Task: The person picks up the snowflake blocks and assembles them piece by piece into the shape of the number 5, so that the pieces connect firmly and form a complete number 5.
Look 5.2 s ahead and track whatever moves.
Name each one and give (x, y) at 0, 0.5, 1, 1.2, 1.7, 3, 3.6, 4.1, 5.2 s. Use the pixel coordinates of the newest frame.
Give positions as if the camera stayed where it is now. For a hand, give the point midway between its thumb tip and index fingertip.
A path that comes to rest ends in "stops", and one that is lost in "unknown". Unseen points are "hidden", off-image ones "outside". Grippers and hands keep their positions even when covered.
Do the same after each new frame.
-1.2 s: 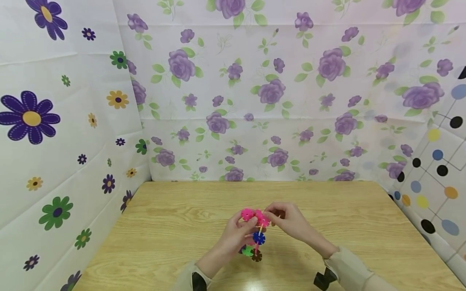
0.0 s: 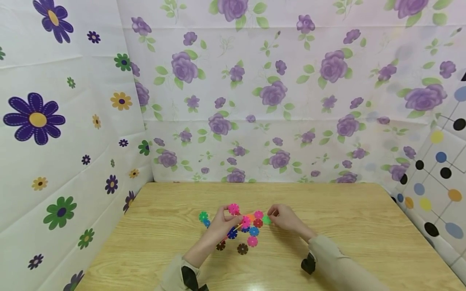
multicolored snowflake block assembly: (231, 232) (231, 234) (234, 229) (236, 230) (239, 231) (246, 235) (248, 237) (249, 233) (246, 229)
light green snowflake block: (267, 220) (267, 219) (266, 220) (264, 218) (258, 214) (261, 222) (261, 225) (262, 216) (243, 199)
left hand: (234, 208) (235, 208) (244, 216) (246, 219) (250, 224) (257, 229) (258, 230) (258, 224) (239, 197)
right hand: (265, 214) (264, 219) (264, 215) (260, 214) (255, 210) (256, 219) (257, 221) (259, 212) (259, 219)

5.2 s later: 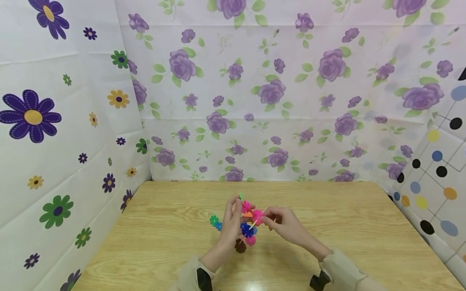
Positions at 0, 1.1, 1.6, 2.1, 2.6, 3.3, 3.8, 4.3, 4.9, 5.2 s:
multicolored snowflake block assembly: (244, 228) (234, 227) (236, 229) (237, 229) (237, 233) (237, 236) (238, 238) (240, 239) stops
light green snowflake block: (241, 198) (232, 198) (235, 198) (238, 199) (244, 204) (252, 213) (255, 217) stops
pink snowflake block: (251, 240) (251, 240) (251, 240) (251, 240) (256, 224) (259, 209) stops
left hand: (238, 196) (231, 196) (232, 197) (236, 199) (243, 204) (249, 211) stops
right hand: (257, 218) (253, 229) (247, 236) (249, 236) (253, 218) (256, 201) (255, 206) (252, 205) stops

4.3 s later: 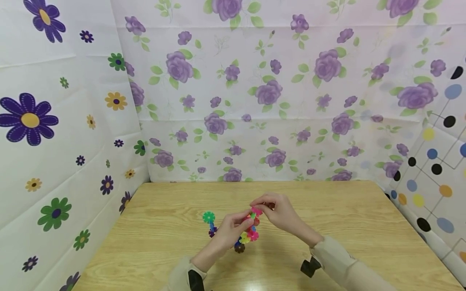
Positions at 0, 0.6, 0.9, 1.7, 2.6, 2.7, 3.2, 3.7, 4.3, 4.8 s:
multicolored snowflake block assembly: (238, 238) (238, 241) (239, 241) (239, 236) (230, 231) (230, 231) (228, 231) (228, 234) (230, 236) (231, 239)
pink snowflake block: (257, 211) (256, 212) (255, 211) (244, 198) (233, 193) (233, 192) (232, 193) (234, 196) (239, 199) (243, 202)
brown snowflake block: (240, 247) (240, 247) (240, 247) (240, 247) (240, 247) (240, 247) (240, 247) (242, 248) (252, 221) (254, 204)
left hand: (251, 212) (250, 213) (250, 212) (240, 196) (228, 193) (228, 193) (227, 193) (228, 195) (234, 198) (237, 201)
right hand: (250, 204) (248, 207) (247, 206) (259, 200) (252, 219) (251, 225) (242, 238) (238, 243) (248, 219) (252, 201)

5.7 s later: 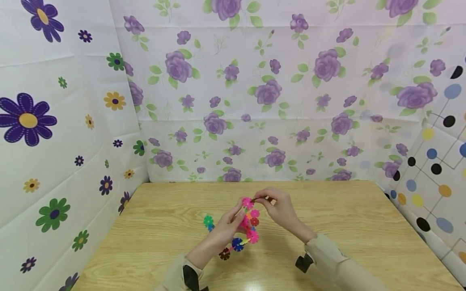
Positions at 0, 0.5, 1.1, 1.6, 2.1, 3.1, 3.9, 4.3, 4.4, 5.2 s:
multicolored snowflake block assembly: (237, 239) (239, 238) (241, 226) (249, 224) (250, 222) (240, 219) (240, 217) (240, 218) (241, 218) (244, 221)
light green snowflake block: (248, 211) (246, 209) (233, 198) (235, 199) (237, 200) (228, 200) (227, 201) (227, 202) (227, 202) (232, 204)
pink snowflake block: (248, 203) (246, 201) (232, 190) (233, 193) (232, 192) (225, 192) (222, 193) (221, 194) (222, 194) (228, 194)
brown snowflake block: (254, 199) (254, 196) (236, 182) (235, 185) (234, 184) (227, 184) (227, 185) (226, 186) (226, 186) (234, 186)
light blue snowflake block: (252, 229) (252, 229) (252, 229) (252, 229) (252, 229) (252, 229) (250, 230) (251, 231) (253, 230) (263, 204)
left hand: (241, 202) (239, 200) (225, 192) (229, 190) (237, 191) (225, 186) (225, 183) (224, 184) (224, 183) (231, 186)
right hand: (252, 197) (250, 195) (246, 211) (252, 209) (252, 207) (255, 213) (248, 229) (249, 227) (249, 226) (259, 198)

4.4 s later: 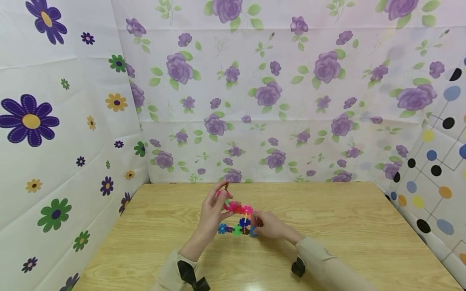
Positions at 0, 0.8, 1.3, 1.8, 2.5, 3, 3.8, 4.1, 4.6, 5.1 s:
multicolored snowflake block assembly: (241, 219) (245, 222) (245, 224) (245, 224) (248, 227) (247, 224) (248, 226) (247, 226) (242, 225) (239, 224)
pink snowflake block: (222, 195) (228, 195) (233, 197) (237, 200) (241, 203) (240, 202) (240, 199) (237, 200) (232, 199) (227, 196)
brown snowflake block: (226, 187) (234, 187) (240, 191) (246, 196) (249, 201) (248, 199) (248, 197) (245, 196) (240, 195) (235, 192)
light blue snowflake block: (253, 231) (264, 205) (263, 197) (260, 196) (257, 198) (255, 195) (254, 192) (252, 190) (248, 190) (242, 187)
left hand: (225, 184) (232, 187) (237, 191) (242, 195) (247, 198) (246, 195) (246, 193) (242, 192) (238, 192) (233, 190)
right hand: (250, 227) (259, 199) (260, 192) (258, 190) (254, 194) (252, 191) (252, 186) (254, 185) (255, 194) (251, 212)

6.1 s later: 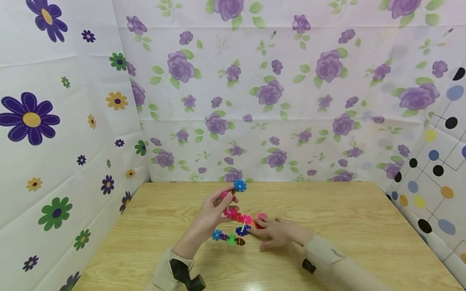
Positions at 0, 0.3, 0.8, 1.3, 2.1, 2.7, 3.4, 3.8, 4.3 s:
multicolored snowflake block assembly: (239, 225) (241, 226) (242, 225) (242, 225) (241, 224) (243, 225) (247, 227) stops
light green snowflake block: hidden hidden hidden (231, 208) (231, 209) (231, 210) (236, 212) stops
pink snowflake block: (225, 195) (227, 196) (227, 195) (226, 196) (230, 199) (233, 202) (238, 205) (241, 206) hidden
light blue snowflake block: (240, 186) (242, 186) (241, 185) (241, 186) (239, 186) (237, 188) (244, 190) (249, 192) (248, 192)
dark blue snowflake block: (247, 229) (257, 235) (267, 241) (265, 240) (263, 243) (264, 218) (262, 197) (260, 192) (259, 194)
orange snowflake block: hidden (260, 226) (269, 230) stops
red snowflake block: (260, 226) (268, 231) (278, 238) hidden hidden (279, 238) stops
pink snowflake block: (262, 217) (272, 222) hidden hidden hidden hidden (281, 230) stops
left hand: (231, 189) (233, 189) (233, 187) (235, 186) (235, 186) (233, 186) (238, 189) (241, 192) (241, 191)
right hand: (249, 236) (259, 241) (267, 238) (262, 236) (260, 237) (258, 216) (258, 197) stops

